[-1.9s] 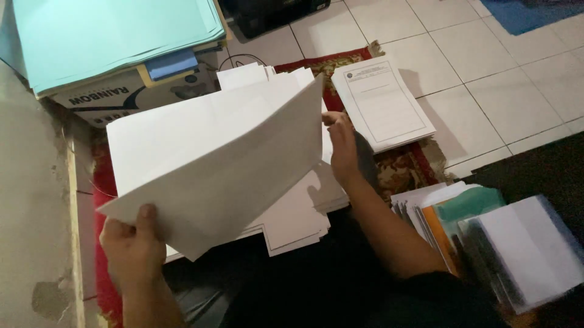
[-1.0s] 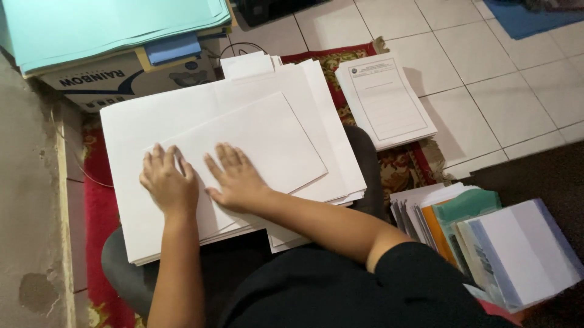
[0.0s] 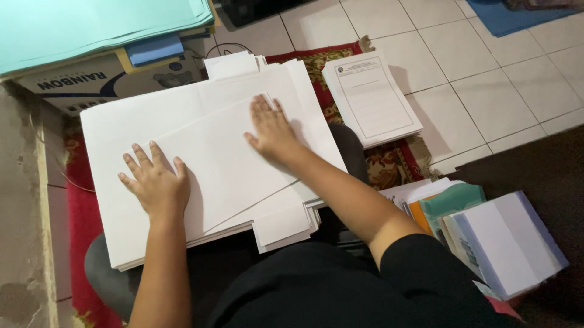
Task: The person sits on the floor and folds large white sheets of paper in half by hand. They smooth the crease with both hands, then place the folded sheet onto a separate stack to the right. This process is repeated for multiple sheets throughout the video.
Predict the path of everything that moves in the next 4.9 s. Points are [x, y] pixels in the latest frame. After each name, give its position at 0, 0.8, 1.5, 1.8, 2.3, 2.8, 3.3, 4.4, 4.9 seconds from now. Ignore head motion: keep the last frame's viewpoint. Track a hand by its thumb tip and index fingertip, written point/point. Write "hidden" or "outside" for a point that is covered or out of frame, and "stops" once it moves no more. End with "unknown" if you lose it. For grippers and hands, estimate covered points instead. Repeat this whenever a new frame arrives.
folded white printed sheet: [223, 162] [226, 163] [226, 168] [226, 165] [256, 161] [242, 165] [218, 165] [230, 162] [228, 168]
left hand: [178, 160]/[153, 144] [172, 160]/[148, 144] [173, 166]/[152, 149] [175, 162]/[154, 143] [206, 150]/[196, 134] [180, 150]/[158, 135] [197, 168]/[185, 148] [187, 162]/[169, 147] [170, 147]/[157, 130]
right hand: [246, 137]/[253, 105] [252, 126]/[259, 97] [187, 148]/[182, 114] [244, 115]/[260, 87] [211, 157]/[202, 130] [254, 118]/[268, 93] [244, 140]/[252, 109] [260, 129]/[273, 101] [242, 117]/[253, 89]

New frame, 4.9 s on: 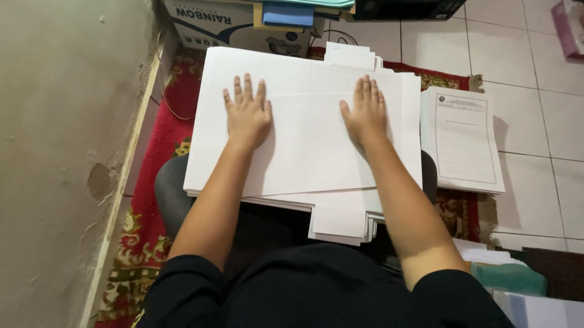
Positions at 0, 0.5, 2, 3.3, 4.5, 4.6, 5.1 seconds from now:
folded white printed sheet: [306, 143] [306, 137] [311, 150] [306, 140] [338, 132] [364, 117] [366, 98]
left hand: [268, 104]/[262, 83] [270, 158]/[260, 132] [270, 112]/[266, 94] [276, 104]/[271, 84] [284, 162]/[303, 142] [285, 159]/[305, 131] [339, 145]/[345, 132]
right hand: [340, 102]/[360, 81] [357, 155]/[373, 129] [335, 118]/[354, 98] [325, 100]/[345, 79] [425, 154]/[414, 155] [392, 181]/[390, 168] [385, 181]/[389, 171]

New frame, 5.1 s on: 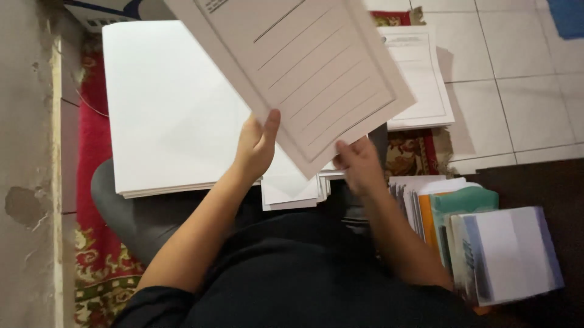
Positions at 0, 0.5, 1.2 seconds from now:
folded white printed sheet: [297, 59] [437, 55] [415, 76]
left hand: [271, 118]/[279, 102] [284, 128]/[289, 114] [286, 127]/[291, 113]
right hand: [340, 145]/[343, 134] [428, 115]/[437, 113] [417, 125]/[425, 128]

